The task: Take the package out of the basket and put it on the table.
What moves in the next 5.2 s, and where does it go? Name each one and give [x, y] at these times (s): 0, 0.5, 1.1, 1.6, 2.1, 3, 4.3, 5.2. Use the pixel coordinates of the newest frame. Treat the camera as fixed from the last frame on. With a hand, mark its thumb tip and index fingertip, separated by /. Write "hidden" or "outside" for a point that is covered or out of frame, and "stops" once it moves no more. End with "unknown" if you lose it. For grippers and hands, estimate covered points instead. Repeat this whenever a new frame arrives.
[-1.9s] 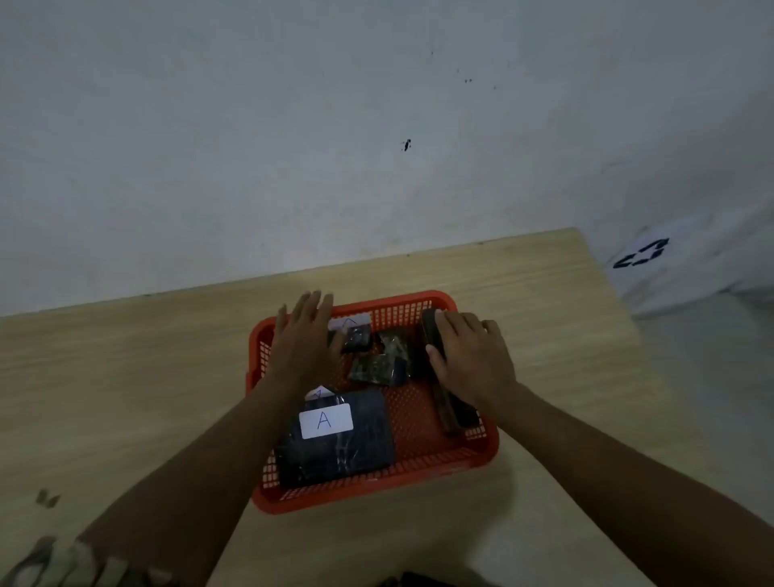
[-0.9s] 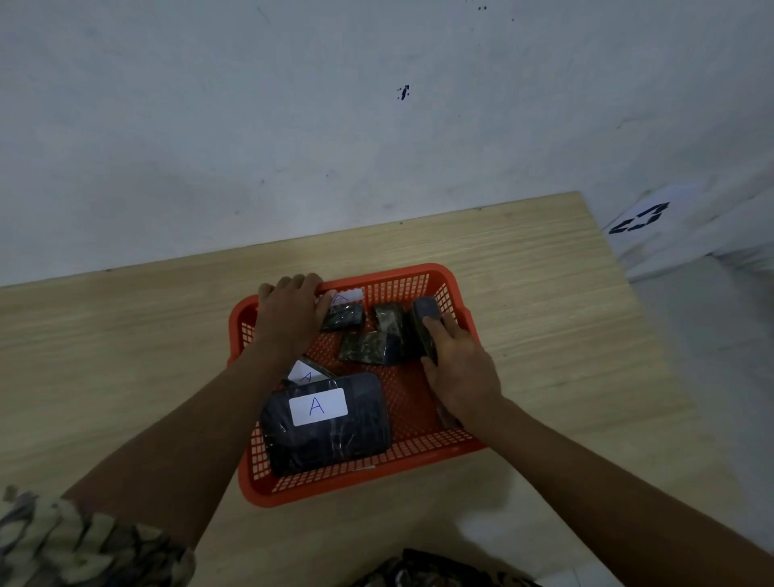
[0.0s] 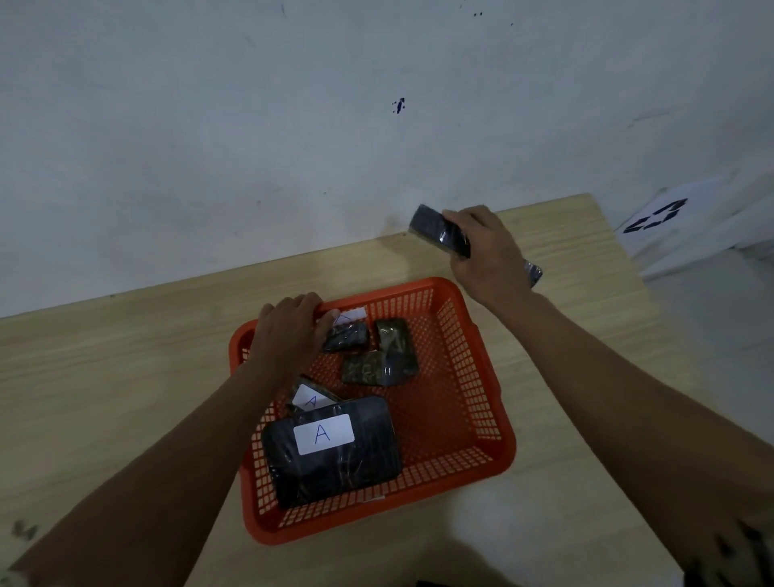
long black wrapped package labeled A: [474, 247] [486, 283] [493, 289] stops
large flat black package labeled A: [331, 449] [331, 449] [331, 449] [331, 449] [331, 449] [331, 449] [331, 449] [325, 348]
small thick dark green package labeled A: [373, 368] [373, 368] [373, 368] [371, 373] [389, 251] [391, 250] [378, 271] [379, 271]
left hand: [333, 313]/[319, 314] [331, 316]/[317, 317] [333, 316]/[319, 316] [332, 319]/[318, 319] [333, 319]/[317, 318] [332, 318]/[317, 319] [329, 324]/[317, 306] [235, 361]/[247, 388]
right hand: [461, 258]/[450, 218] [464, 300]/[467, 272] [469, 274]/[469, 257] [372, 387]/[361, 353] [386, 264]/[391, 246] [399, 269]/[387, 234] [377, 284]/[372, 267] [355, 316]/[345, 300]

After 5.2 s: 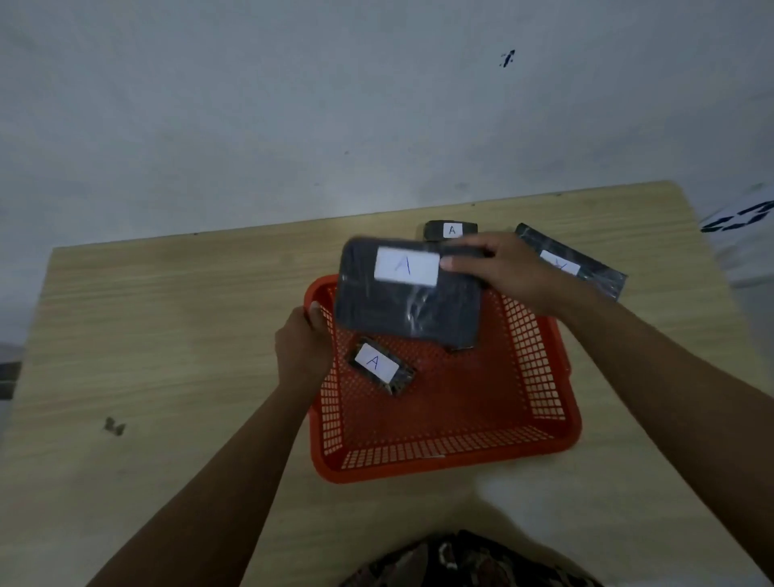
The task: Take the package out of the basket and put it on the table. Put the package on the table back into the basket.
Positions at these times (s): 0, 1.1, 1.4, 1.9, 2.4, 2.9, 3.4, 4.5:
large flat black package labeled A: [409, 292] [360, 247] stops
small camouflage package labeled A: [381, 364] [381, 364] [378, 363] [378, 422] [375, 430] stops
small black package labeled A: [407, 303] [407, 303] [407, 303] [407, 303] [407, 303] [406, 322] [376, 371] [364, 392]
small camouflage package labeled A: [458, 346] [458, 346] [458, 346] [458, 346] [458, 346] [458, 346] [458, 346] [452, 327]
left hand: [314, 300]/[320, 327] [311, 299]/[318, 324] [316, 321]/[325, 339] [313, 323]/[328, 347] stops
right hand: [441, 265]/[432, 249] [390, 256]/[386, 249] [379, 374]/[386, 357] [394, 416]/[376, 400] [394, 343]/[393, 329] [410, 345]/[409, 325] [380, 400]/[363, 358] [437, 334]/[461, 312]

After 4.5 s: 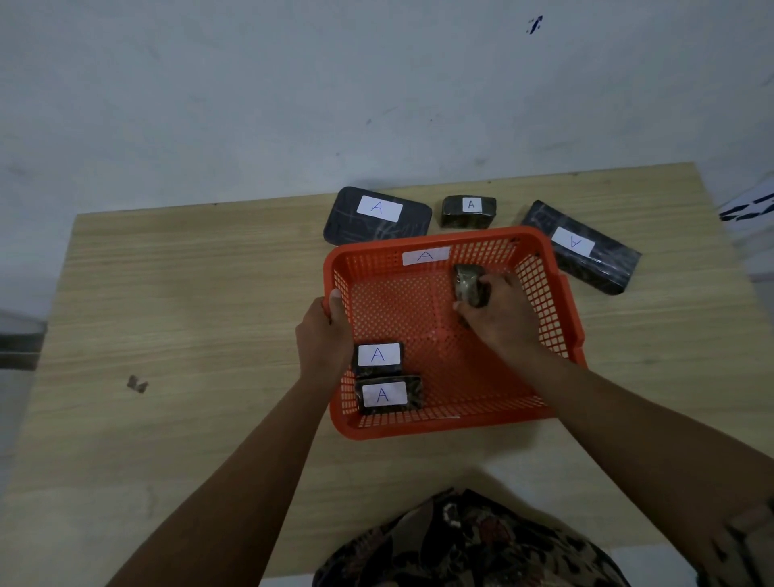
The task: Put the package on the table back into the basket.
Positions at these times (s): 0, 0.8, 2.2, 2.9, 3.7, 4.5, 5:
small thick dark green package labeled A: [468, 212] [468, 212] [468, 212] [464, 211] [456, 320] [446, 360] [446, 360]
small camouflage package labeled A: [470, 290] [457, 300] [458, 394] stops
left hand: [332, 288]/[347, 314] [335, 289]/[347, 317] [401, 284]/[382, 251] [425, 237]/[400, 250] [424, 244]/[400, 259] [424, 245]/[399, 261] [401, 219]/[388, 186]
right hand: [453, 305]/[476, 284] [456, 303]/[455, 294] [469, 254]/[463, 246] [459, 214]/[465, 202] [457, 318]/[449, 307] [438, 316]/[433, 314] [448, 238]/[448, 246]

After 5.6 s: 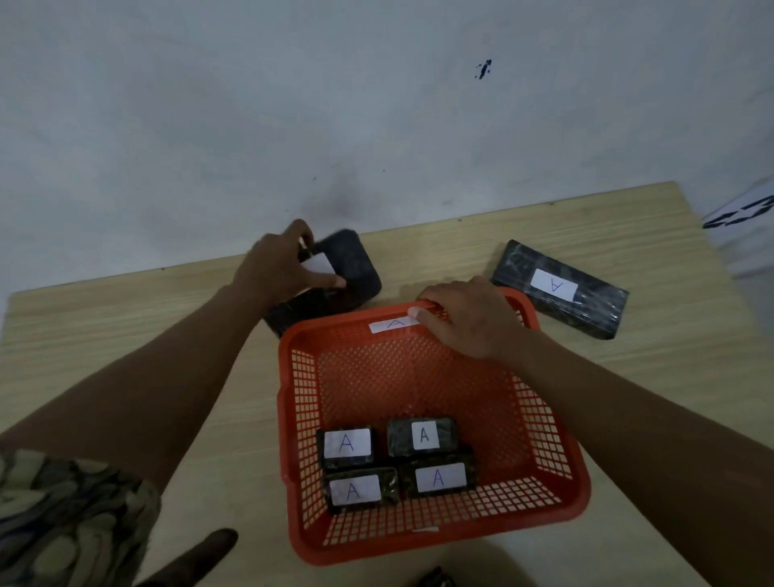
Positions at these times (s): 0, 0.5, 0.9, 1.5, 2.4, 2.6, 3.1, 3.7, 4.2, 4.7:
long black wrapped package labeled A: [560, 288] [560, 288] [560, 288] [560, 288] [560, 288] [556, 284] [540, 292] [557, 245] [495, 379] [484, 388]
large flat black package labeled A: [321, 282] [318, 303] [387, 379] [387, 371] [383, 379] stops
left hand: [343, 288]/[309, 250] [329, 305]/[316, 247] [402, 365]/[410, 331] [393, 385]/[391, 321] [430, 339]/[425, 300] [462, 305]/[450, 283] [468, 301]/[425, 320] [469, 305]/[429, 323] [424, 306]/[390, 328] [422, 306]/[396, 322]
right hand: [413, 306]/[418, 308] [447, 300]/[441, 300] [456, 304]/[445, 293] [456, 302]/[445, 292] [487, 275]/[481, 273] [538, 267]/[540, 259] [533, 296]/[561, 272] [568, 258]/[623, 210] [489, 386]/[514, 352] [489, 400]/[504, 356]

